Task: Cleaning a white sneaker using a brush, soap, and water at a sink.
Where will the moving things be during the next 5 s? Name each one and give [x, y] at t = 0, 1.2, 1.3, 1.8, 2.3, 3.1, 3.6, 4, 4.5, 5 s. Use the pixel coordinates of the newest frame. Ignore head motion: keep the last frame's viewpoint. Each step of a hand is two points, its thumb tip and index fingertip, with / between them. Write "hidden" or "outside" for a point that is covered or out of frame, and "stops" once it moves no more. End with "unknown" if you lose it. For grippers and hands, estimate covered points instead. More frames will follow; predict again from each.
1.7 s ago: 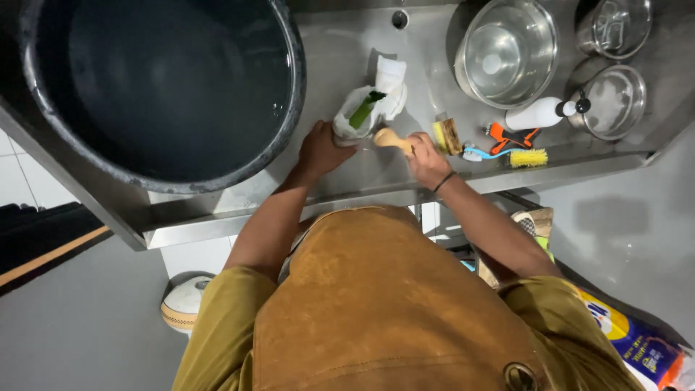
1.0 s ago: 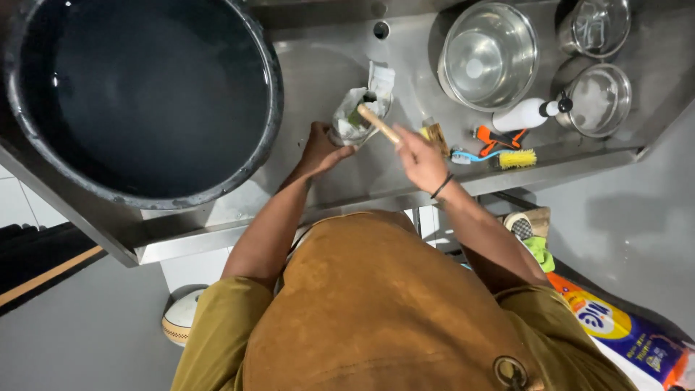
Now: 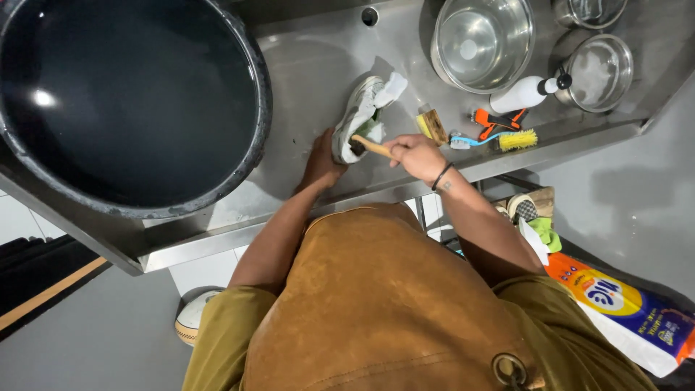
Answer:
white sneaker with green insole: [362, 117] [361, 123] [361, 121] [357, 119] [368, 125] [355, 124] [340, 121] [361, 120] stops
wooden long-handled brush: [374, 147] [386, 130] [389, 123] [388, 133] [376, 163] [505, 172] [499, 172] stops
white tissue sheet: [532, 237] [532, 237] [532, 237] [532, 237] [532, 237] [532, 237] [532, 237] [531, 246] [517, 239] [531, 251]
left hand: [348, 166]/[335, 127] [341, 166]/[334, 128] [341, 166]/[335, 128] [351, 168]/[332, 135] [349, 174]/[343, 137] [343, 153]/[338, 117] [408, 121]/[379, 109] [421, 144]/[439, 106] [426, 149]/[440, 108] [425, 138]/[429, 115]
right hand: [390, 156]/[382, 153] [398, 139]/[391, 131] [404, 135]/[393, 127] [394, 162]/[396, 149] [385, 166]/[380, 164] [501, 191]/[516, 183] [502, 193]/[518, 184] [569, 272]/[572, 266] [547, 264]/[543, 259] [588, 272]/[587, 273]

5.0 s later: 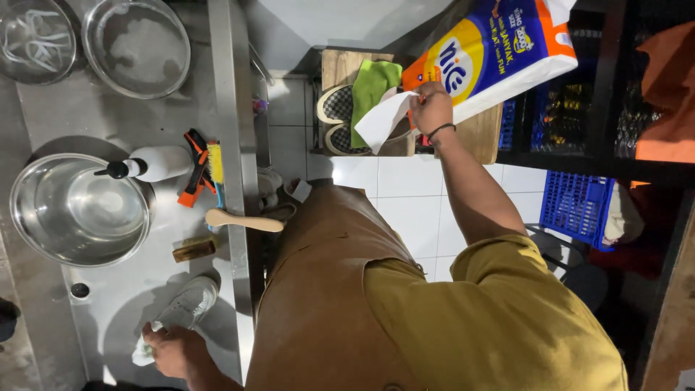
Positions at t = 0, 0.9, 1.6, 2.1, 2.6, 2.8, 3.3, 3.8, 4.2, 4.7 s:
white sneaker with green insole: [179, 315] [159, 331] stops
white tissue sheet: [383, 121] [336, 164] [156, 368] [156, 343] [170, 335] [168, 340] [191, 307] [170, 311] [167, 327] [165, 328]
left hand: [168, 332]/[144, 325] [223, 303]/[158, 297] outside outside outside outside outside/[143, 367] [151, 382]/[133, 370] outside outside
right hand: [412, 94]/[415, 91] [292, 189]/[291, 189] outside outside outside outside [141, 360]/[137, 345] outside outside/[94, 388] [126, 358]/[121, 370]

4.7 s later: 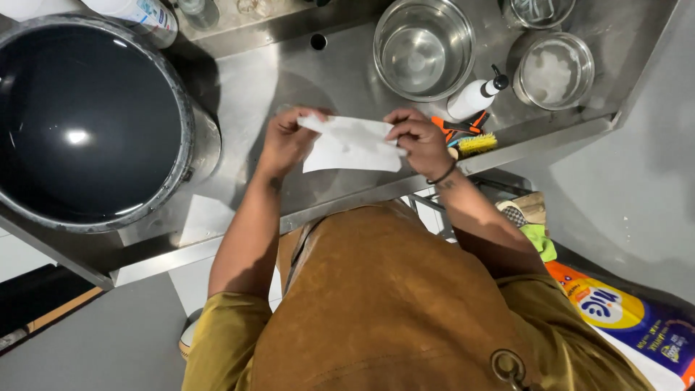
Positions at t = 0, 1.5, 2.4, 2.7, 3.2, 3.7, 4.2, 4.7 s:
white sneaker with green insole: [304, 128] [304, 128] [322, 137] [320, 137] stops
wooden long-handled brush: [453, 155] [453, 155] [455, 175] [435, 106] [431, 81] [343, 155] [331, 174] [324, 161]
white tissue sheet: [352, 144] [339, 143] [338, 148] [337, 146] [336, 143] [327, 149] [328, 149] [323, 144]
left hand: [324, 127]/[328, 124] [324, 129]/[326, 122] [330, 138]/[324, 130] [326, 137]/[321, 129] [323, 139]/[314, 133] [314, 137]/[313, 135] [319, 136]/[317, 135] [311, 134]/[313, 133]
right hand: [393, 138]/[389, 137] [350, 142]/[357, 124] [446, 192]/[470, 176] [441, 127]/[449, 114] [425, 112]/[436, 98] [335, 163]/[339, 163] [324, 178]/[319, 181] [304, 181]/[308, 183]

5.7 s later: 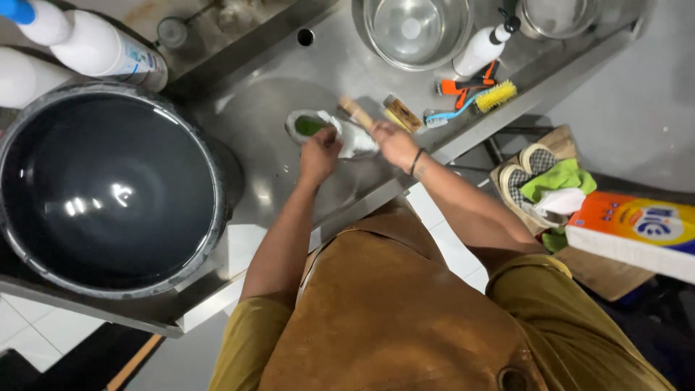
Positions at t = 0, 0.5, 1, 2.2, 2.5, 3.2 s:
wooden long-handled brush: [359, 115] [431, 8] [372, 118] [486, 134] [489, 136] [489, 145]
left hand: [340, 142]/[333, 132] [348, 150]/[344, 142] [373, 144]/[375, 142] [299, 164]/[294, 157] [290, 167]/[280, 158] [301, 186]/[292, 176]
right hand: [373, 126]/[370, 127] [440, 34]/[443, 17] [393, 118]/[383, 110] [499, 150]/[499, 150] [502, 159]/[503, 154] [359, 142]/[378, 136]

